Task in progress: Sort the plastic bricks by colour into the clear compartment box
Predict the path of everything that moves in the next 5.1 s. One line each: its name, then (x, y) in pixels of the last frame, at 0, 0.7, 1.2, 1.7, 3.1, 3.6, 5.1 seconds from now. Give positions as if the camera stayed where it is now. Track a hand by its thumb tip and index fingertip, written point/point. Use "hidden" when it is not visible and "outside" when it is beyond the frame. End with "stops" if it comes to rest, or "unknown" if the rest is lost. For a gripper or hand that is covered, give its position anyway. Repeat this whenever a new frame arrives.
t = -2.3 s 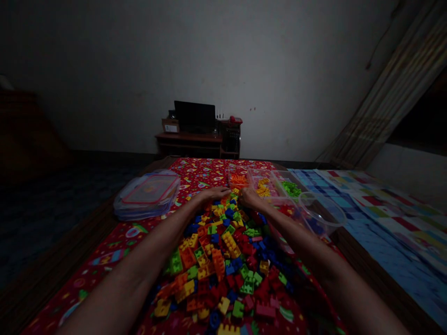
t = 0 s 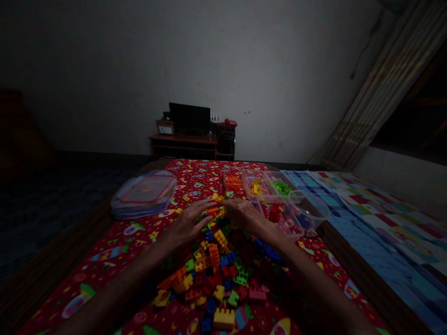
green plastic brick: hidden (241, 212) (285, 178) hidden hidden hidden hidden
long yellow plastic brick: hidden (214, 219) (214, 219) (214, 213) (257, 186) hidden hidden
left hand: (212, 218)/(217, 207) (213, 224)/(215, 217) (212, 224)/(215, 217) (213, 215)/(205, 209) (202, 211)/(207, 211) (213, 238)/(219, 227) (212, 232)/(216, 232)
right hand: (229, 214)/(225, 216) (241, 213)/(239, 211) (285, 181)/(283, 177) (240, 207)/(238, 210) (259, 188)/(262, 193) (245, 210)/(245, 217) (241, 178)/(242, 180)

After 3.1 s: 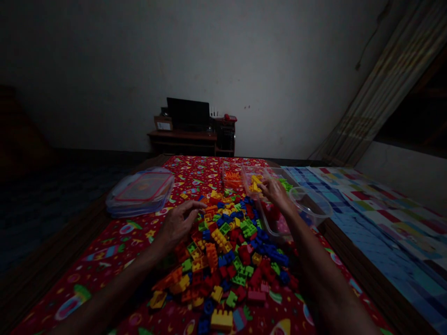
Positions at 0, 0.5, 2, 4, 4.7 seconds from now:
left hand: (199, 210)/(204, 210) (210, 238)/(216, 227) (209, 231)/(214, 231) (242, 298)/(259, 283) (215, 227)/(220, 228)
right hand: (258, 186)/(262, 191) (244, 209)/(244, 215) (241, 175)/(241, 177) (244, 225)/(235, 221) (243, 223)/(242, 229)

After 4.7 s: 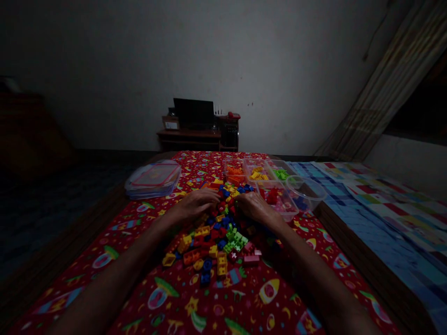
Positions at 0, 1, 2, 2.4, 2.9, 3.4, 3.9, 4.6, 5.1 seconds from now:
orange plastic brick: hidden hidden (214, 204) (236, 186) (239, 170) hidden hidden hidden hidden
left hand: (215, 204)/(220, 206) (187, 222)/(180, 223) (209, 199)/(210, 199) (195, 196)/(196, 197) (195, 197)/(198, 199) (190, 202)/(194, 203) (188, 220)/(194, 213) (194, 218)/(200, 214) (204, 203)/(205, 204)
right hand: (240, 204)/(240, 210) (217, 217)/(217, 220) (221, 209)/(217, 204) (240, 192)/(238, 191) (243, 169)/(246, 178) (224, 186)/(224, 192) (216, 193)/(217, 194) (228, 196)/(224, 192) (230, 184)/(229, 185)

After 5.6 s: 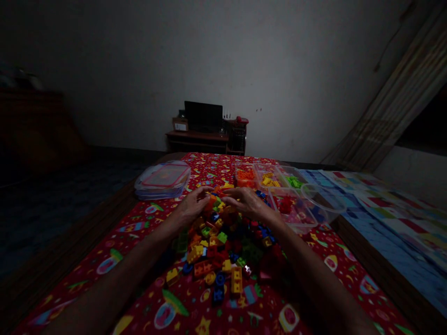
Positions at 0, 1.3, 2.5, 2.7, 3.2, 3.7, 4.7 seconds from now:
left hand: (215, 198)/(216, 193) (219, 196)/(216, 202) (195, 208)/(200, 201) (196, 209)/(200, 203) (202, 207)/(207, 202) (198, 208)/(205, 205) (192, 207)/(198, 209)
right hand: (225, 199)/(224, 200) (229, 204)/(238, 211) (228, 195)/(228, 194) (243, 197)/(239, 193) (264, 192)/(260, 187) (246, 164)/(246, 166) (197, 238)/(196, 234)

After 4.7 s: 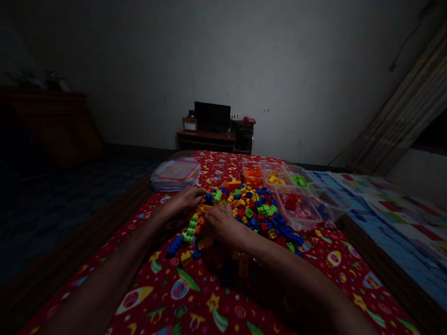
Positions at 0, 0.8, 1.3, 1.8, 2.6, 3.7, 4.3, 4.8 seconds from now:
orange plastic brick: hidden (235, 199) (244, 197) (245, 190) (246, 173) hidden hidden hidden
orange plastic brick: hidden hidden hidden hidden hidden hidden (229, 209) (244, 199)
left hand: (202, 199)/(207, 201) (213, 195)/(216, 183) (222, 197)/(227, 184) (229, 198)/(229, 186) (227, 191)/(225, 185) (217, 207)/(215, 203) (221, 196)/(220, 184) (225, 193)/(224, 186)
right hand: (206, 226)/(206, 223) (242, 206)/(241, 200) (251, 194)/(252, 203) (247, 197)/(251, 202) (246, 169)/(246, 176) (234, 198)/(237, 204) (237, 207)/(238, 213) (249, 200)/(247, 201)

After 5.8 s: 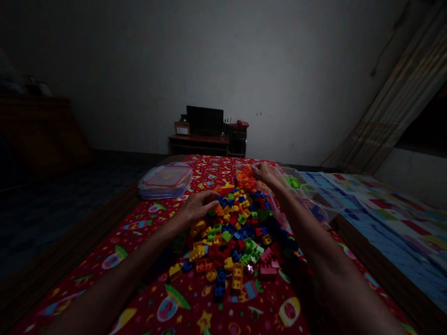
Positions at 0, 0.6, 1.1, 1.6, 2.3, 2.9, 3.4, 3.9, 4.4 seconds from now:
orange plastic brick: hidden (225, 204) (240, 199) (242, 174) hidden hidden hidden hidden hidden
orange plastic brick: hidden hidden hidden hidden (225, 191) (260, 182) (286, 176) (295, 169) (278, 175)
left hand: (219, 203)/(220, 199) (227, 208)/(226, 195) (207, 195)/(210, 190) (202, 198)/(202, 192) (216, 206)/(216, 196) (237, 227)/(248, 217) (230, 223)/(241, 220) unknown
right hand: (253, 168)/(253, 177) (230, 207)/(234, 212) (244, 198)/(252, 204) (244, 168)/(245, 174) (231, 191)/(226, 193) (265, 185)/(264, 193) (289, 182)/(287, 176) (297, 169)/(292, 174) (279, 177)/(276, 181)

